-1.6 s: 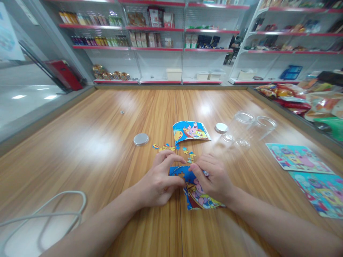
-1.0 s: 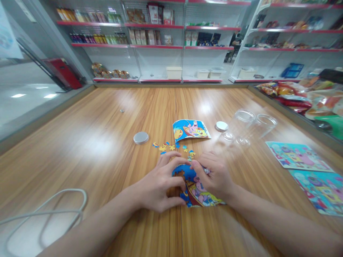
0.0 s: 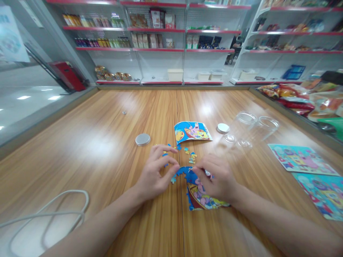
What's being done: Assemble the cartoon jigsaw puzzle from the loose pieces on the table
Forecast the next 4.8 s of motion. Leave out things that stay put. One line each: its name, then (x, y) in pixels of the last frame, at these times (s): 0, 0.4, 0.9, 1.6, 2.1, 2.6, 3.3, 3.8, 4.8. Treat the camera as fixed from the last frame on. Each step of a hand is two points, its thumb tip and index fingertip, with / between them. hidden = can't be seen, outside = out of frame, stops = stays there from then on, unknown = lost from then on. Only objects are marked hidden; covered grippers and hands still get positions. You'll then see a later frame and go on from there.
left hand: (175, 164)/(176, 167) (158, 155)/(159, 146) (160, 155)/(160, 146) (162, 157)/(167, 151) (169, 170)/(177, 166) (173, 173)/(177, 169) (172, 172)/(178, 169) (151, 162)/(153, 166) (178, 156)/(183, 142)
right hand: (197, 168)/(198, 173) (206, 149)/(209, 157) (205, 150)/(211, 157) (206, 150)/(209, 156) (204, 163)/(205, 164) (200, 173)/(202, 172) (203, 164)/(210, 171) (219, 143)/(225, 151) (197, 147)/(190, 143)

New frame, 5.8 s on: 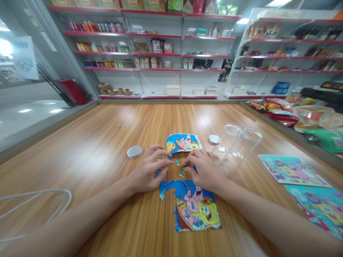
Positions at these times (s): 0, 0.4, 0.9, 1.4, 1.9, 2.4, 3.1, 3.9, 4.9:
yellow jigsaw piece: (182, 175) (182, 175) (182, 176) (180, 176) (177, 176) (176, 175) stops
blue and yellow jigsaw piece: (184, 170) hidden hidden hidden (180, 174) (179, 174) (178, 175) stops
left hand: (165, 168)/(174, 165) (167, 181)/(179, 177) (170, 186)/(181, 179) (164, 186)/(180, 185) (172, 179)/(176, 174) (170, 178)/(175, 174) (172, 176)/(172, 176) (172, 177)/(174, 178) (168, 175)/(172, 177)
right hand: (190, 167)/(186, 166) (190, 171)/(189, 168) (189, 170)/(189, 168) (188, 171)/(186, 168) (183, 175)/(185, 176) (181, 173)/(182, 174) (180, 175)/(180, 175) (180, 178)/(181, 179) (176, 185)/(173, 177)

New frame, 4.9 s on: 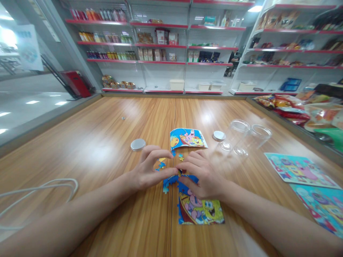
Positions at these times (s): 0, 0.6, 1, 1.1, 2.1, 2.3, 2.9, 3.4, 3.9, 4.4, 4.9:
yellow jigsaw piece: (179, 171) (179, 168) (178, 168) (178, 169) (178, 168) (177, 172) (179, 188) (176, 163) (163, 152) (160, 154) hidden
left hand: (171, 169)/(176, 171) (174, 171)/(176, 169) (174, 168)/(175, 169) (173, 166)/(174, 168) (173, 168)/(175, 168) (172, 171)/(174, 172) (174, 183)/(175, 186) (171, 159)/(170, 161) (161, 154)/(164, 149) (156, 148)/(160, 149) (163, 158)/(171, 157)
right hand: (179, 178)/(177, 171) (180, 171)/(185, 166) (180, 170)/(186, 172) (181, 170)/(186, 173) (183, 169)/(185, 174) (184, 172)/(184, 174) (188, 173)/(184, 175) (194, 159)/(189, 160) (185, 167)/(187, 164) (188, 165)/(188, 164) (192, 161)/(186, 158)

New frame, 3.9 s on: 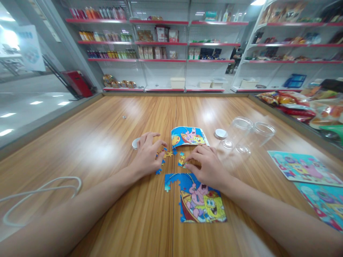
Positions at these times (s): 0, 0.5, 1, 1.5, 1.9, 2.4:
left hand: (162, 152)/(166, 148) (158, 147)/(161, 147) (165, 156)/(173, 156) (156, 165)/(175, 155) (161, 172)/(177, 153) (162, 163)/(169, 159)
right hand: (187, 165)/(188, 162) (190, 163)/(189, 162) (194, 160)/(188, 157) (189, 167)/(180, 157) (190, 164)/(179, 156) (188, 164)/(181, 156)

